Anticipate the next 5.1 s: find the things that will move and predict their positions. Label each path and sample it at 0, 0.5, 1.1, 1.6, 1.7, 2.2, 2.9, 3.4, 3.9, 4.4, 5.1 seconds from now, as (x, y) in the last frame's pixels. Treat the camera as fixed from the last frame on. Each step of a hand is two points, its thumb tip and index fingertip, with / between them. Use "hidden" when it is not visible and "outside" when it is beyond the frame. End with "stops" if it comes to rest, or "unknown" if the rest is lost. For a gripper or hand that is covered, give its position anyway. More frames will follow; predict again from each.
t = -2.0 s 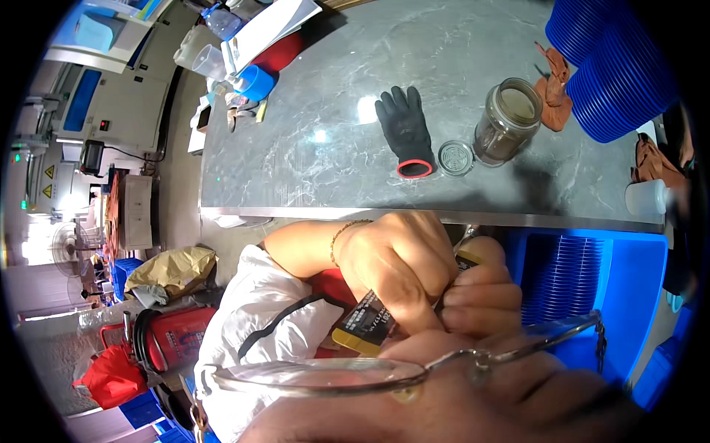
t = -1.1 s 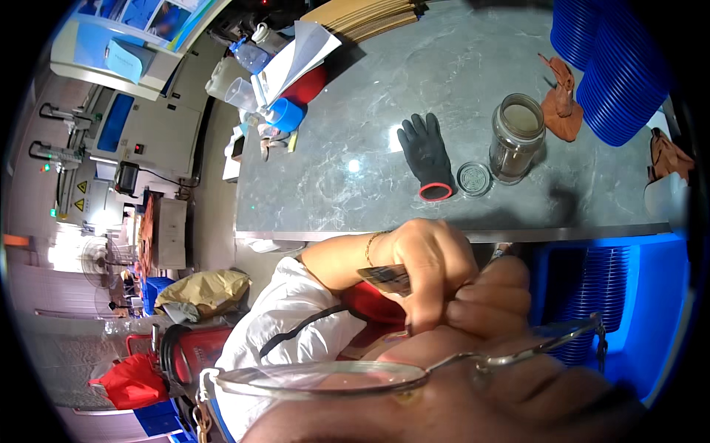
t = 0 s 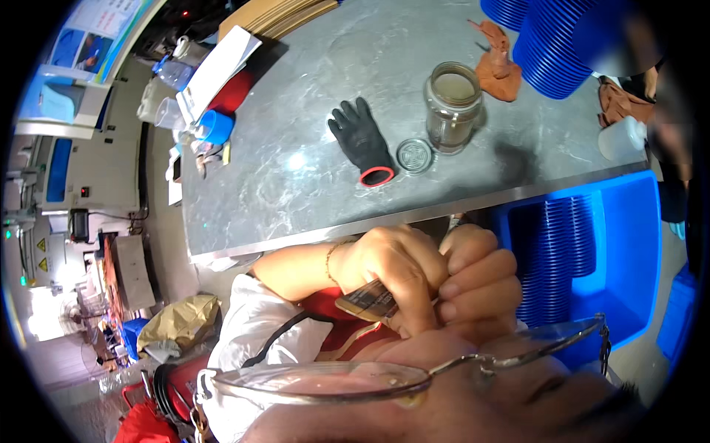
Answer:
black stick sachet with colorful print: hidden hidden hidden hidden hidden (454, 157) (448, 147) (429, 134) (500, 96) (466, 86) (468, 78)
black stick sachet with colorful print: (369, 302) (381, 318) (386, 334) (392, 340) (397, 345) (382, 147) (402, 157) (381, 137) (409, 125) (443, 301) (423, 222)
left hand: (408, 346)/(414, 339) (431, 336)/(435, 330) (434, 337)/(440, 336) (458, 348)/(463, 343) (458, 350)/(465, 346) (439, 150)/(444, 152) (453, 167)/(441, 138) (440, 146)/(421, 135) (437, 127)/(453, 145) (443, 329)/(446, 356) (446, 238)/(455, 266)
right hand: (449, 321)/(449, 312) (466, 343)/(462, 329) (463, 336)/(451, 335) (480, 347)/(461, 336) (485, 335)/(464, 327) (460, 154)/(466, 143) (445, 161)/(453, 135) (433, 165)/(451, 141) (520, 116)/(526, 103) (486, 67)/(484, 62) (495, 75)/(496, 73)

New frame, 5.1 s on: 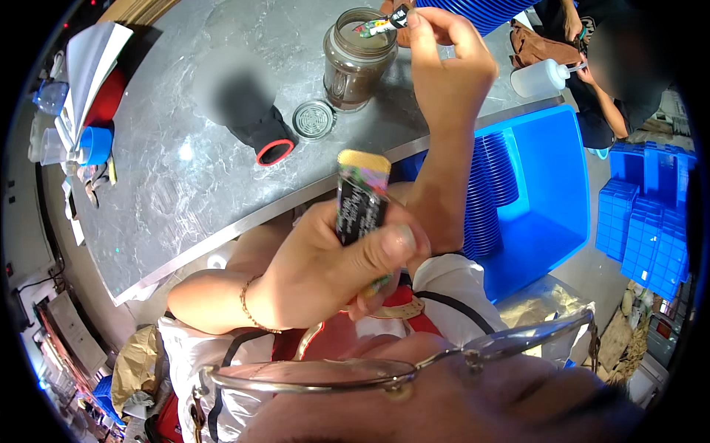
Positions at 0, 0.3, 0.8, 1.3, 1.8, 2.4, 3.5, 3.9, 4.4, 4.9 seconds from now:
black stick sachet with colorful print: (382, 24) (375, 34) (388, 25) (380, 34) (379, 23) (374, 24) (384, 11) (382, 28) (374, 28) (365, 69)
black stick sachet with colorful print: (362, 210) (328, 152) (290, 120) (257, 87) (303, 2) (338, 17) (334, 17) outside (312, 9) (343, 8)
left hand: (403, 231)/(410, 251) (366, 153)/(392, 167) (310, 97)/(339, 87) (271, 77)/(308, 85) (343, 23)/(326, 12) (371, 38)/(352, 24) (358, 29)/(351, 21) outside/(343, 2) outside outside/(369, 1)
right hand: (417, 20)/(418, 18) (419, 22)/(423, 16) (422, 21)/(424, 14) (402, 25)/(398, 19) (411, 19)/(412, 12) (401, 23)/(405, 19) (399, 18)/outside (400, 22)/(406, 15) (385, 29)/(390, 24) (368, 54)/(371, 43)

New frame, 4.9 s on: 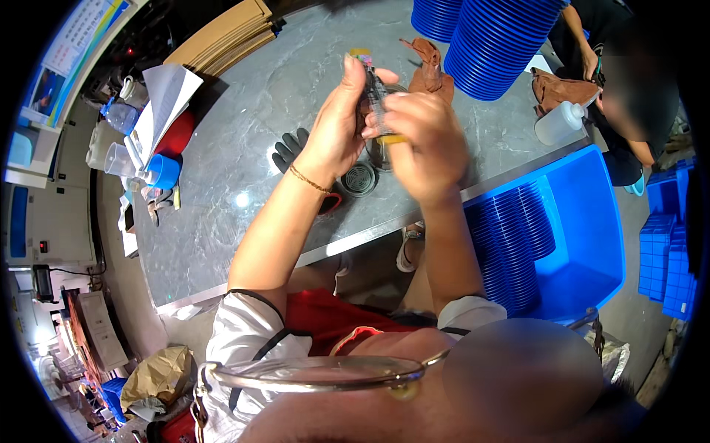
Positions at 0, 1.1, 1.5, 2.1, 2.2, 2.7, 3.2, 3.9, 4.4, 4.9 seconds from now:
black stick sachet with colorful print: (389, 136) (376, 147) (404, 124) (398, 120) (399, 123) (392, 113) (365, 215) (366, 298) (365, 370) (371, 343)
black stick sachet with colorful print: (372, 89) (464, 103) (439, 109) (428, 124) (425, 139) (422, 156) (438, 211) (401, 304) hidden hidden
left hand: (353, 58)/(392, 80) (385, 81)/(405, 94) (437, 133)/(428, 104) (419, 123)/(419, 122) (418, 128)/(418, 128) (420, 114)/(425, 122) (425, 203)/(432, 192) (407, 341)/(387, 336) (427, 355)/(424, 348) (410, 382)/(414, 367)
right hand: (393, 124)/(391, 117) (504, 94)/(497, 96) (453, 99)/(447, 111) (439, 109)/(431, 106) (436, 115)/(429, 112) (453, 113)/(443, 109) (419, 211)/(445, 178) (442, 341)/(440, 336) (440, 345)/(456, 348) (446, 344)/(472, 336)

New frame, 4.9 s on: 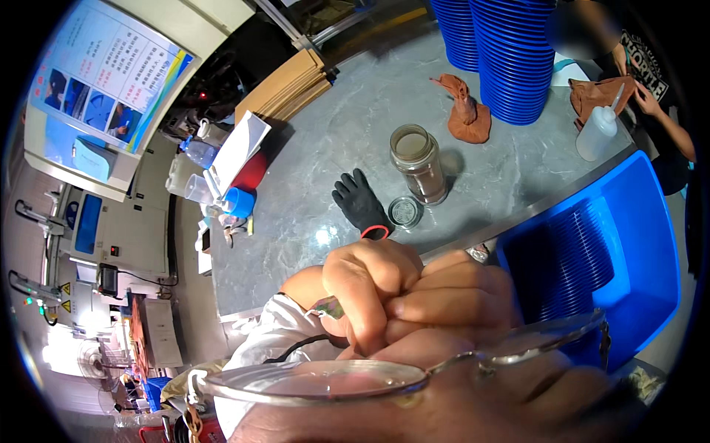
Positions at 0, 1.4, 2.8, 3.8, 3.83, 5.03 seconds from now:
black stick sachet with colorful print: (326, 309) (339, 293) (378, 323) (364, 159) stops
black stick sachet with colorful print: hidden (360, 321) hidden (430, 146) stops
left hand: (347, 347)/(367, 346) (373, 328)/(380, 329) (451, 352)/(443, 336) (401, 136)/(400, 141) (401, 135)/(399, 139) (407, 148)/(394, 147)
right hand: (379, 321)/(390, 312) (411, 324)/(417, 317) (397, 314)/(410, 294) (425, 161)/(438, 127) (425, 159)/(438, 127) (421, 166)/(434, 138)

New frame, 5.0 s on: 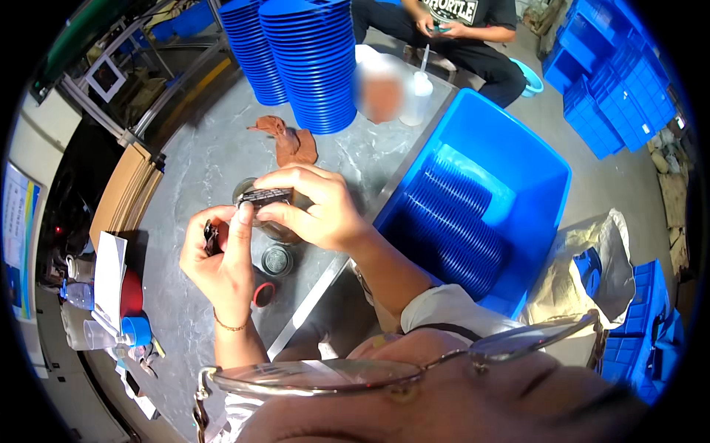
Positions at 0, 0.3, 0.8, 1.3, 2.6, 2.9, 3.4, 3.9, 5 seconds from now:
black stick sachet with colorful print: (212, 237) (209, 233) (218, 234) (222, 233) (217, 251) (218, 250) (222, 248) (207, 260) (332, 234)
black stick sachet with colorful print: (266, 198) (262, 199) (262, 204) (261, 196) (272, 206) (271, 202) (266, 204) (274, 178) (310, 139)
left hand: (245, 207)/(235, 212) (248, 208)/(231, 205) (251, 213)/(238, 203) (251, 207)/(237, 202) (250, 227)/(236, 226) (249, 223)/(235, 223) (252, 224)/(240, 219) (231, 237)/(233, 233) (343, 228)/(352, 234)
right hand: (264, 216)/(264, 186) (261, 207)/(264, 191) (266, 207)/(261, 191) (270, 201)/(265, 193) (271, 214)/(269, 206) (271, 207)/(268, 202) (268, 206)/(267, 203) (285, 170)/(280, 171) (317, 129)/(308, 137)

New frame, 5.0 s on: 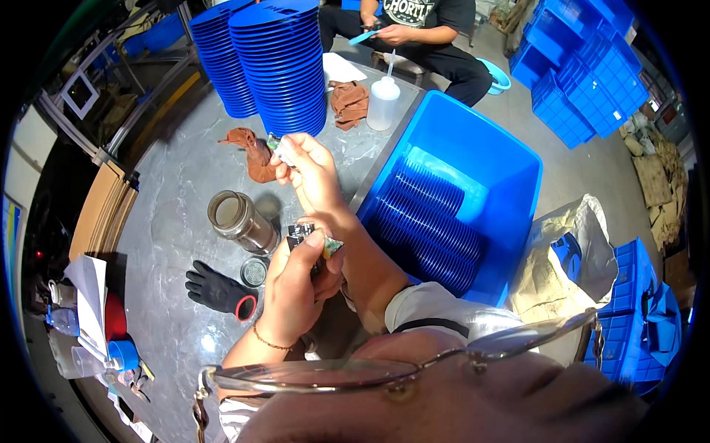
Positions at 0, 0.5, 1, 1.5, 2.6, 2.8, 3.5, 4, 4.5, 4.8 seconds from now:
black stick sachet with colorful print: (308, 240) (292, 233) (268, 233) (204, 295) (135, 316) (179, 229) (220, 224) (206, 233) (211, 239) (212, 243)
black stick sachet with colorful print: (282, 151) (279, 152) (278, 153) (277, 156) (280, 160) (273, 165) (249, 190) (241, 205) (243, 205) (234, 213)
left hand: (318, 233)/(328, 239) (301, 221)/(327, 240) (289, 228)/(293, 223) (228, 301)/(243, 283) (131, 332)/(162, 313) (206, 202)/(203, 194) (243, 200)/(228, 192) (230, 211)/(222, 211) (235, 215)/(224, 205) (233, 222)/(227, 223)
right hand: (288, 140)/(279, 148) (285, 141)/(277, 148) (285, 141)/(277, 149) (280, 145)/(274, 151) (281, 145)/(274, 150) (274, 149)/(266, 156) (256, 175)/(248, 183) (242, 193)/(237, 194) (243, 189)/(237, 191) (238, 210)/(232, 211)

